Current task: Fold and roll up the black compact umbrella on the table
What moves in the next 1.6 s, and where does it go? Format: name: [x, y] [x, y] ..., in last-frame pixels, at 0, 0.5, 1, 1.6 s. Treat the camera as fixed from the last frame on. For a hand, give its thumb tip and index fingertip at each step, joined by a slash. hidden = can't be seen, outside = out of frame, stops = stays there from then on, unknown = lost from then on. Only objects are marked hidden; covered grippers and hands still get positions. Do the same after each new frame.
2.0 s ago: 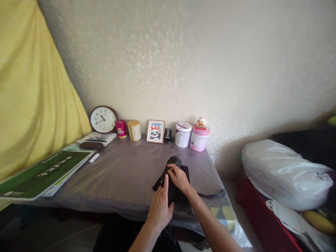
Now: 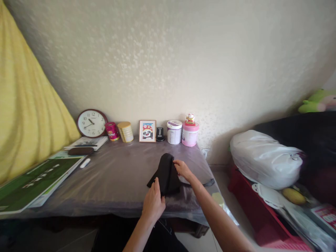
right hand: [174, 165]/[170, 163] [169, 170]/[166, 165] [164, 170]/[161, 171] [160, 171]/[157, 171]

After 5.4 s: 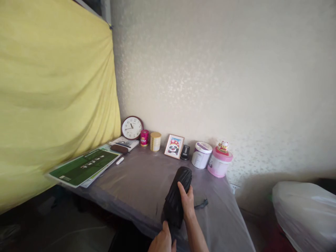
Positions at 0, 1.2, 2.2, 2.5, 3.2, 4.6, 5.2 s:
left hand: [175, 242]/[168, 225] [177, 243]/[172, 205] [180, 239]/[174, 201] [180, 240]/[171, 202] [179, 240]/[173, 205] [167, 223]/[175, 199] [168, 224]/[177, 205]
right hand: [180, 183]/[184, 181] [184, 185]/[185, 181] [182, 186]/[184, 183] [184, 187]/[182, 186] [183, 189]/[181, 187] [183, 205]/[182, 204] [178, 198]/[178, 199]

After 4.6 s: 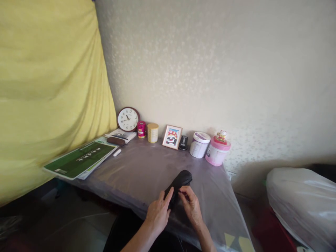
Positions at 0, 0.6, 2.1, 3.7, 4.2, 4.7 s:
black compact umbrella: [175, 188] [175, 188] [172, 191] [187, 186] [183, 187] [186, 192]
left hand: [165, 209]/[172, 188] [166, 210]/[174, 193] [155, 209]/[158, 192] [165, 206]/[162, 199] [170, 207]/[166, 202] [172, 210]/[172, 194]
right hand: [180, 193]/[179, 192] [175, 186]/[175, 187] [207, 195]/[204, 193] unknown

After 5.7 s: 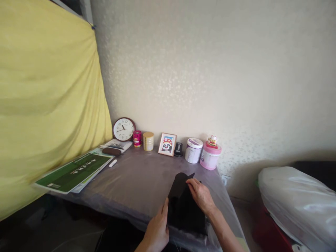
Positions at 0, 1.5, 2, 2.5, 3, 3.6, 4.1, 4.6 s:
black compact umbrella: [184, 203] [180, 201] [180, 203] [181, 202] [180, 200] stops
left hand: [162, 229]/[168, 198] [166, 241]/[174, 203] [165, 239]/[172, 203] [164, 234]/[172, 202] [163, 235]/[172, 201] [164, 235]/[170, 204] [167, 225]/[169, 207] [174, 221]/[175, 205]
right hand: [190, 183]/[185, 182] [182, 175]/[180, 175] [176, 179]/[173, 180] [202, 189]/[201, 190] [192, 192]/[192, 194] [173, 183]/[175, 180] [170, 185]/[168, 186] [169, 190]/[165, 190]

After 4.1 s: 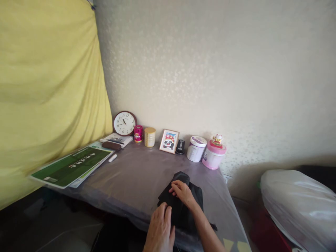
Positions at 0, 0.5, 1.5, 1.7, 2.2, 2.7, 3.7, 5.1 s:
left hand: [168, 226]/[171, 207] [176, 223]/[177, 205] [169, 225]/[172, 199] [169, 226]/[171, 199] [165, 229]/[171, 198] [165, 230]/[171, 199] [165, 224]/[165, 205] [166, 233]/[173, 200]
right hand: [172, 184]/[170, 185] [172, 190]/[167, 189] [200, 181]/[198, 180] [204, 192]/[202, 194] [202, 197]/[201, 200] [199, 186]/[195, 191] [175, 177]/[174, 177] [175, 186]/[170, 184]

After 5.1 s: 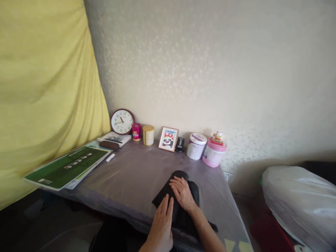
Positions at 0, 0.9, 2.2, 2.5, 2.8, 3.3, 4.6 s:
left hand: [165, 235]/[172, 200] [162, 224]/[167, 194] [163, 226]/[167, 195] [164, 229]/[169, 196] [163, 230]/[170, 197] [163, 229]/[167, 200] [161, 232]/[168, 198]
right hand: [174, 185]/[169, 183] [201, 191]/[200, 189] [199, 190]/[196, 193] [201, 187]/[196, 190] [189, 175]/[187, 177] [175, 173]/[175, 172] [180, 174]/[179, 169]

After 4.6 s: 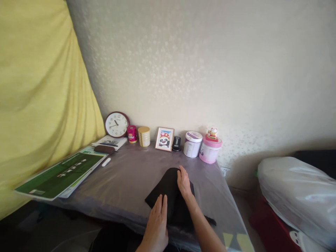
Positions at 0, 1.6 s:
black compact umbrella: [171, 197] [195, 202]
left hand: [161, 231]/[166, 197] [166, 219]/[169, 208]

